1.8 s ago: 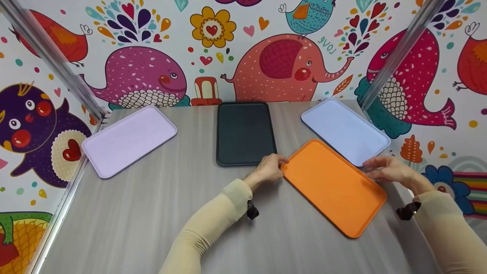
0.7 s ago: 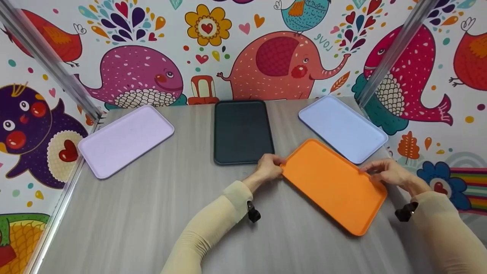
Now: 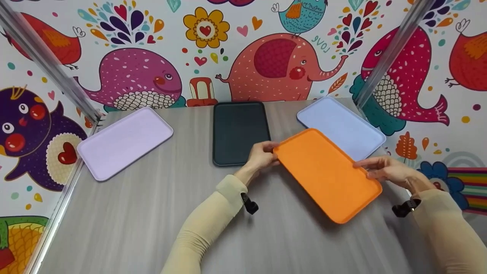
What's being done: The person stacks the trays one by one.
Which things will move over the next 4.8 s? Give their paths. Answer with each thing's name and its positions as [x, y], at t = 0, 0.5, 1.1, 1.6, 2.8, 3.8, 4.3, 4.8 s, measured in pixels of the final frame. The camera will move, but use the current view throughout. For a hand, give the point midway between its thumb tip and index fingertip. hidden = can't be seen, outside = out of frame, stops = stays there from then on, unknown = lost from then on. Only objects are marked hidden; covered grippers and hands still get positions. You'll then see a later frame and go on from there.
orange tray: [327, 175] [320, 151] [312, 145] [310, 146] [287, 132] [259, 124] [249, 128] [243, 131]
left hand: [279, 155] [289, 150] [281, 144] [278, 142] [256, 128] [229, 121] [220, 128] [214, 132]
right hand: [361, 173] [355, 159] [347, 155] [341, 143] [314, 131] [285, 125] [274, 130] [266, 133]

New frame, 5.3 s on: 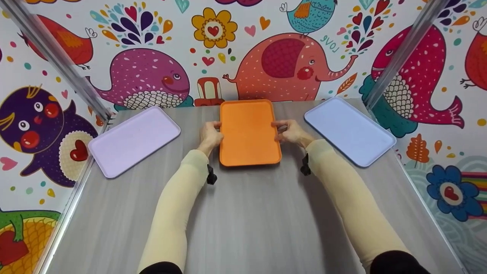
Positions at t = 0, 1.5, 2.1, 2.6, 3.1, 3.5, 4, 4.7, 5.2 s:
left hand: [220, 134] [220, 139] [210, 136] [189, 132] [168, 131] [150, 136] [124, 148] [98, 164] [99, 168]
right hand: [273, 136] [271, 130] [253, 122] [237, 118] [224, 118] [211, 118] [198, 114] [181, 120] [174, 125]

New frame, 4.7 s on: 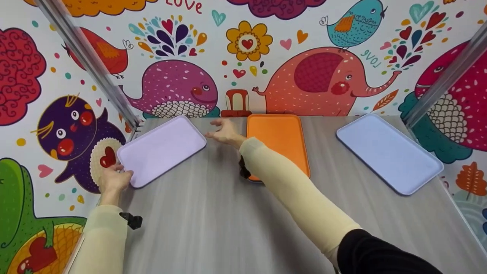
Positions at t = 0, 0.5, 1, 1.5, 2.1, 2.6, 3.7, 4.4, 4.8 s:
lilac tray: [161, 151] [162, 151] [161, 150] [162, 151] [161, 148] [163, 144] [179, 147] [183, 140] [189, 135]
left hand: [126, 174] [126, 177] [127, 174] [127, 174] [128, 172] [127, 168] [141, 167] [148, 162] [159, 160]
right hand: [208, 133] [200, 136] [197, 141] [201, 141] [204, 140] [208, 137] [226, 139] [223, 138] [215, 143]

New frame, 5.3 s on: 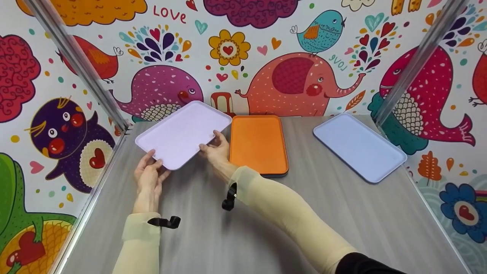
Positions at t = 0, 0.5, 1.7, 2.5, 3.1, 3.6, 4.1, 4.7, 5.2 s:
lilac tray: [183, 135] [186, 132] [190, 137] [195, 136] [206, 136] [219, 134] [231, 133] [247, 134] [259, 137]
left hand: [158, 158] [162, 159] [154, 142] [165, 143] [177, 144] [190, 144] [202, 144] [219, 146] [231, 147]
right hand: [206, 142] [208, 140] [218, 137] [225, 134] [235, 132] [247, 129] [258, 129] [273, 130] [284, 135]

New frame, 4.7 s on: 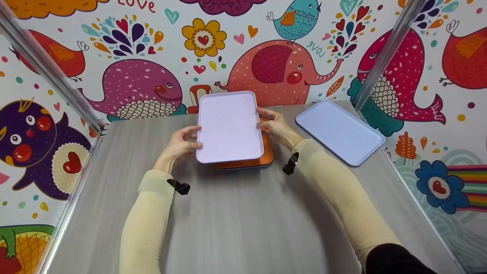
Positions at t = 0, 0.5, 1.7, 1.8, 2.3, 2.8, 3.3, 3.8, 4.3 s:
lilac tray: [229, 126] [242, 129] [242, 136] stops
left hand: [201, 140] [214, 141] [216, 148] [216, 148] [215, 147] [219, 143] [230, 138] [245, 134] [258, 132]
right hand: [255, 121] [267, 125] [264, 132] [264, 132] [264, 133] [266, 136] [272, 136] [285, 133] [297, 131]

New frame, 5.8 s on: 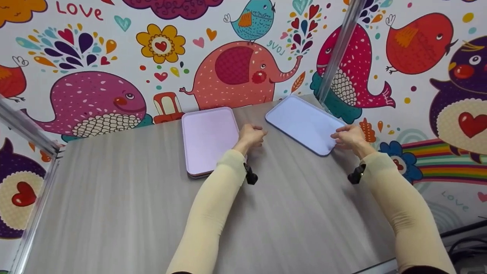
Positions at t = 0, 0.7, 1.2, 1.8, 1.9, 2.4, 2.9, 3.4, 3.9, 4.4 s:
light blue tray: [307, 125] [306, 125] [308, 125] [307, 123] [307, 122] [307, 122] [300, 120] [295, 117] [294, 122] [296, 135]
left hand: [265, 134] [271, 134] [275, 136] [281, 135] [282, 136] [282, 131] [279, 128] [274, 128] [270, 128] [269, 133]
right hand: [333, 136] [333, 145] [336, 144] [334, 141] [333, 141] [332, 143] [325, 140] [319, 142] [328, 131] [324, 129]

